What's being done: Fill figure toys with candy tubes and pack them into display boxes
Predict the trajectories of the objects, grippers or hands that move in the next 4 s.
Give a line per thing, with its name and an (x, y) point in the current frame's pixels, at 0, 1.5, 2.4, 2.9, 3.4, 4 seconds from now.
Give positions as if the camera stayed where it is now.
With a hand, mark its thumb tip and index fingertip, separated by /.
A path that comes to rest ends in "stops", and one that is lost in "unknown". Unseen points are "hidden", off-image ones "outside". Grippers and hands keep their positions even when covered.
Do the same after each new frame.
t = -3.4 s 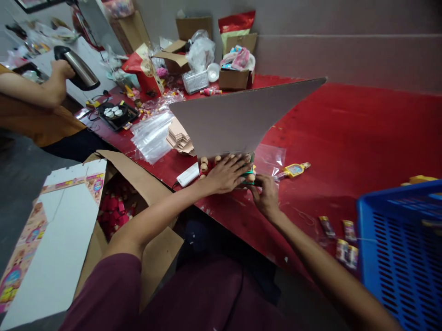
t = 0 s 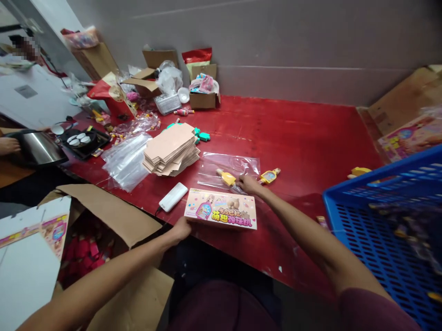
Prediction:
printed display box filled with figure toys: (221, 210) (221, 224) stops
clear plastic bag: (228, 171) (217, 216) (170, 246) (217, 163) (231, 152) (222, 201)
left hand: (195, 230)/(199, 217) (190, 227)/(175, 207) (180, 189)/(181, 195) (189, 196)/(196, 195) (195, 181)/(203, 178) (185, 225)/(191, 220)
right hand: (235, 184)/(239, 185) (236, 213)/(250, 202) (227, 211)/(248, 173) (231, 176)/(230, 175) (244, 177)/(245, 184) (258, 231)/(253, 226)

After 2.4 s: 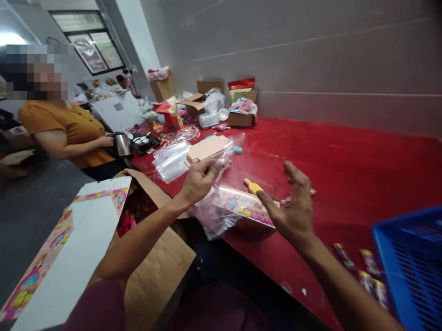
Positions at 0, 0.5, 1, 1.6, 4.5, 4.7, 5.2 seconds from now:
printed display box filled with figure toys: (246, 212) (246, 212) (246, 212) (246, 212) (279, 226) (275, 226) (269, 230)
clear plastic bag: (215, 195) (251, 159) (264, 154) (250, 195) (281, 225) (278, 221) (283, 221)
left hand: (226, 164)/(225, 169) (223, 183)/(228, 184) (228, 175)/(235, 175) (216, 206)/(221, 205) (252, 210)/(242, 202) (248, 196)/(241, 195) (239, 177)/(232, 178)
right hand: (257, 188)/(278, 165) (262, 174)/(261, 173) (274, 179)/(274, 185) (282, 228)/(277, 221) (300, 260)/(312, 233) (324, 233)/(317, 236) (361, 216)/(393, 202)

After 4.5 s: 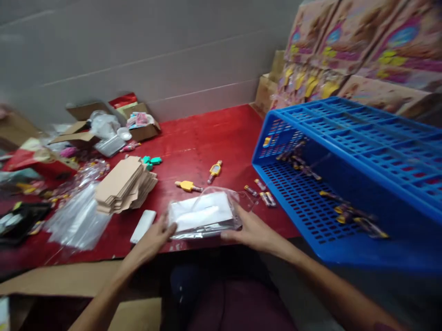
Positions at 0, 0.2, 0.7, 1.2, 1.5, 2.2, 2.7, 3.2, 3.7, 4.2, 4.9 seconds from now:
clear plastic bag: (204, 213) (202, 210) (193, 215) (193, 219) (192, 223) (192, 226) (194, 220) (196, 210) (195, 210) (196, 220) (205, 224)
left hand: (177, 220)/(174, 216) (172, 209)/(169, 211) (147, 201)/(145, 205) (131, 208)/(125, 209) (149, 211)/(156, 207) (148, 214)/(149, 214) (143, 209)/(144, 211) (146, 205)/(142, 206) (150, 204)/(155, 203) (139, 220)/(150, 208) (167, 256)/(165, 251)
right hand: (221, 230)/(222, 202) (226, 198)/(227, 200) (221, 180)/(225, 164) (155, 196)/(164, 201) (151, 198)/(165, 201) (148, 212)/(155, 211) (163, 157)/(159, 163) (258, 158)/(255, 164) (230, 186)/(227, 176) (238, 192)/(232, 188) (251, 223)/(245, 220)

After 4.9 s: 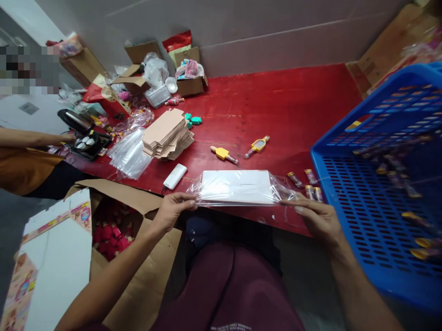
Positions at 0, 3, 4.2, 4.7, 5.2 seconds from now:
empty printed display box with white flaps: (48, 262) (48, 262) (48, 262) (19, 307) outside

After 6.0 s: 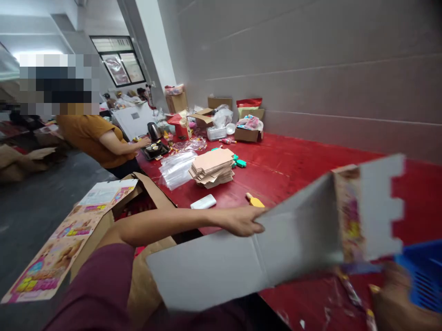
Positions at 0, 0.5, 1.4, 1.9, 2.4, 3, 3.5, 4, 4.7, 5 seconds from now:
empty printed display box with white flaps: (283, 239) (390, 239) (281, 255) (290, 260) (285, 257) (280, 268) (271, 234) (264, 203) stops
brown cardboard insert: hidden hidden hidden hidden hidden (214, 158) (214, 158) (214, 158) (213, 159) (169, 189)
left hand: (263, 231)/(284, 223) (285, 206)/(289, 205) (252, 201)/(261, 202) (266, 227)/(264, 213) (272, 217)/(269, 216) (270, 234)/(264, 226) unknown

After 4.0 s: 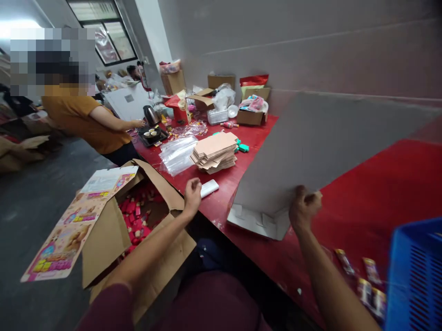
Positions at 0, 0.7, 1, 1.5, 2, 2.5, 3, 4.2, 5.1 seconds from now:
brown cardboard insert: (215, 143) (215, 143) (172, 173) (191, 190) (225, 221) (242, 243) (268, 244) (257, 214) (255, 217)
left hand: (201, 184)/(201, 180) (214, 150)/(214, 149) (174, 174)/(177, 163) (170, 200)/(166, 191) (215, 221)/(215, 219) (246, 246)/(236, 235) (250, 228)/(246, 222) (236, 211)/(239, 201) (245, 216)/(252, 205)
right hand: (302, 185)/(301, 191) (304, 209)/(306, 202) (217, 207)/(210, 203) (205, 203)/(202, 200) unknown

